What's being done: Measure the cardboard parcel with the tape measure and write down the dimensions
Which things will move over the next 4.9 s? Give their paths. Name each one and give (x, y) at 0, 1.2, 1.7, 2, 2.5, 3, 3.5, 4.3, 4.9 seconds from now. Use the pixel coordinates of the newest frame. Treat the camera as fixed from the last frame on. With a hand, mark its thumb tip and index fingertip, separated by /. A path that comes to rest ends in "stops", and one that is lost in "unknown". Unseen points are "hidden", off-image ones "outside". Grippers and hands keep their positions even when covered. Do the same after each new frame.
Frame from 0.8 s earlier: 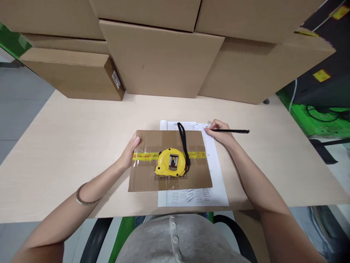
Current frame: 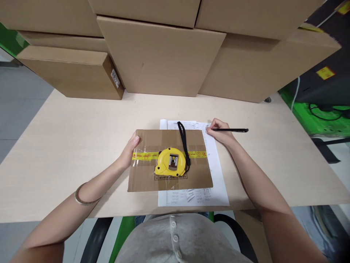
yellow tape measure: (171, 162) (171, 162) (172, 160) (166, 161) (161, 151) (226, 148) (166, 147) (199, 177) (190, 115)
black pen: (228, 130) (206, 124) (199, 125) stops
left hand: (139, 134)/(148, 136) (139, 134)/(147, 132) (127, 137)/(145, 136) (122, 135)/(146, 136) (134, 158)/(145, 138) (135, 155)/(144, 138) (127, 146)/(143, 137) (176, 191)/(178, 174) (167, 186)/(198, 186)
right hand: (205, 130)/(213, 130) (201, 133)/(214, 141) (173, 177)/(168, 144) (158, 177)/(154, 154) (157, 163)/(146, 144) (218, 160)/(218, 149) (163, 159)/(160, 148) (200, 182)/(190, 185) (190, 124)/(185, 116)

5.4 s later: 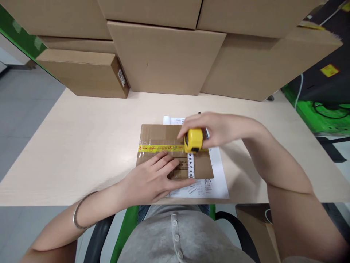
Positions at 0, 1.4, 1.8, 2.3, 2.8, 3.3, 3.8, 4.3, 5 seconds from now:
small cardboard parcel with yellow tape: (174, 151) (181, 149) (182, 149) (182, 148) (182, 148) (182, 149) (172, 154) stops
yellow tape measure: (194, 140) (180, 129) (170, 140) (251, 140) (250, 139) (167, 137) (183, 137) (175, 153) (176, 154)
black pen: (203, 124) (203, 124) (203, 124) (203, 124) (203, 124) (203, 124) (203, 124) (203, 124) (220, 113)
left hand: (174, 185)/(195, 181) (151, 177)/(128, 126) (151, 177)/(138, 142) (151, 173)/(143, 141) (152, 176)/(145, 142) (150, 177)/(137, 137) (146, 134)/(149, 126) (149, 131)/(152, 127) (148, 128)/(155, 126)
right hand: (197, 146)/(181, 143) (175, 149)/(170, 119) (170, 149)/(154, 135) (251, 151)/(248, 131) (248, 150)/(248, 130) (168, 148)/(154, 131) (168, 146)/(170, 119) (174, 151)/(175, 138) (209, 118)/(212, 125)

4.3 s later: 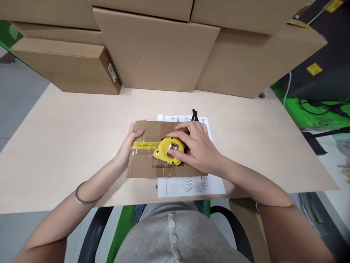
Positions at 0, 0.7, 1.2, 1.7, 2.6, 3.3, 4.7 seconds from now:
yellow tape measure: (170, 150) (171, 151) (171, 151) (171, 151) (171, 151) (171, 151) (141, 140)
black pen: (195, 116) (215, 110) (227, 120) (224, 118) (225, 119) (225, 113) (191, 119)
right hand: (169, 149)/(170, 136) (203, 116)/(206, 123) (200, 123)/(209, 124) (200, 124)/(209, 124) (200, 124)/(209, 125) (201, 121)/(209, 126) (136, 150)/(128, 133)

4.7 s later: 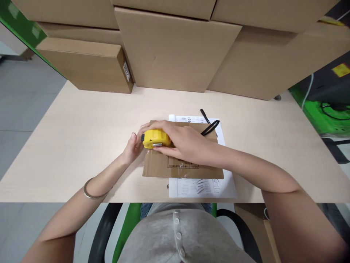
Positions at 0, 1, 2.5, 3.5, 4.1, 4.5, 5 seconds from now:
small cardboard parcel with yellow tape: (183, 150) (183, 150) (183, 150) (183, 150) (196, 145) (194, 142) (194, 143)
yellow tape measure: (156, 139) (240, 143) (199, 114) (211, 169) (278, 153) (225, 127) (187, 126)
left hand: (132, 132)/(154, 131) (149, 141)/(155, 131) (181, 185)/(201, 177) (163, 167)/(172, 152) (154, 145)/(154, 115) (159, 172)/(146, 116) (158, 170)/(155, 132)
right hand: (153, 149)/(145, 132) (232, 152)/(231, 141) (197, 124)/(191, 115) (217, 176)/(209, 165) (280, 160)/(264, 147) (224, 146)/(238, 114) (191, 142)/(183, 124)

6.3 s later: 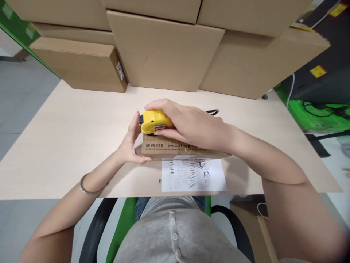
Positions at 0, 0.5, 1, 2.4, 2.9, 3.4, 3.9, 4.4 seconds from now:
small cardboard parcel with yellow tape: (184, 139) (171, 143) stops
yellow tape measure: (156, 122) (174, 148) stops
black pen: (197, 112) (197, 112) (197, 112) (227, 113) (226, 112) (226, 112) (226, 112) (221, 107)
left hand: (149, 164)/(137, 114) (140, 119)/(150, 123) (146, 121)/(151, 121) unknown
right hand: (158, 131)/(146, 113) (170, 156)/(167, 136) (198, 116)/(201, 120) (201, 121)/(211, 126) stops

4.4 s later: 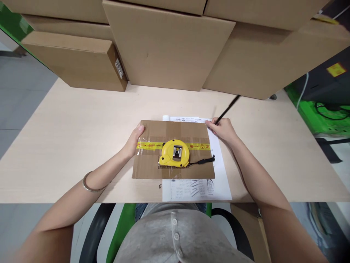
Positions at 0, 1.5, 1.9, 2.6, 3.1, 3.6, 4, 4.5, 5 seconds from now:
yellow tape measure: (175, 153) (147, 139) (225, 138) (187, 133) (194, 159) (198, 136) (192, 107) (200, 154) (222, 139)
black pen: (227, 110) (198, 116) stops
left hand: (145, 122)/(154, 122) (131, 138)/(148, 128) (140, 142)/(149, 133) (137, 140)/(149, 131) (153, 161)/(159, 132) (179, 190)/(191, 175) (179, 190)/(196, 176) (176, 195)/(191, 185) (137, 128)/(150, 130)
right hand: (206, 121)/(213, 130) (143, 149)/(139, 132) (215, 150)/(216, 138) (185, 143)/(182, 133) (191, 166)/(183, 160) (201, 142)/(191, 139) (192, 116)/(186, 109) (203, 159)/(190, 155) (218, 142)/(221, 140)

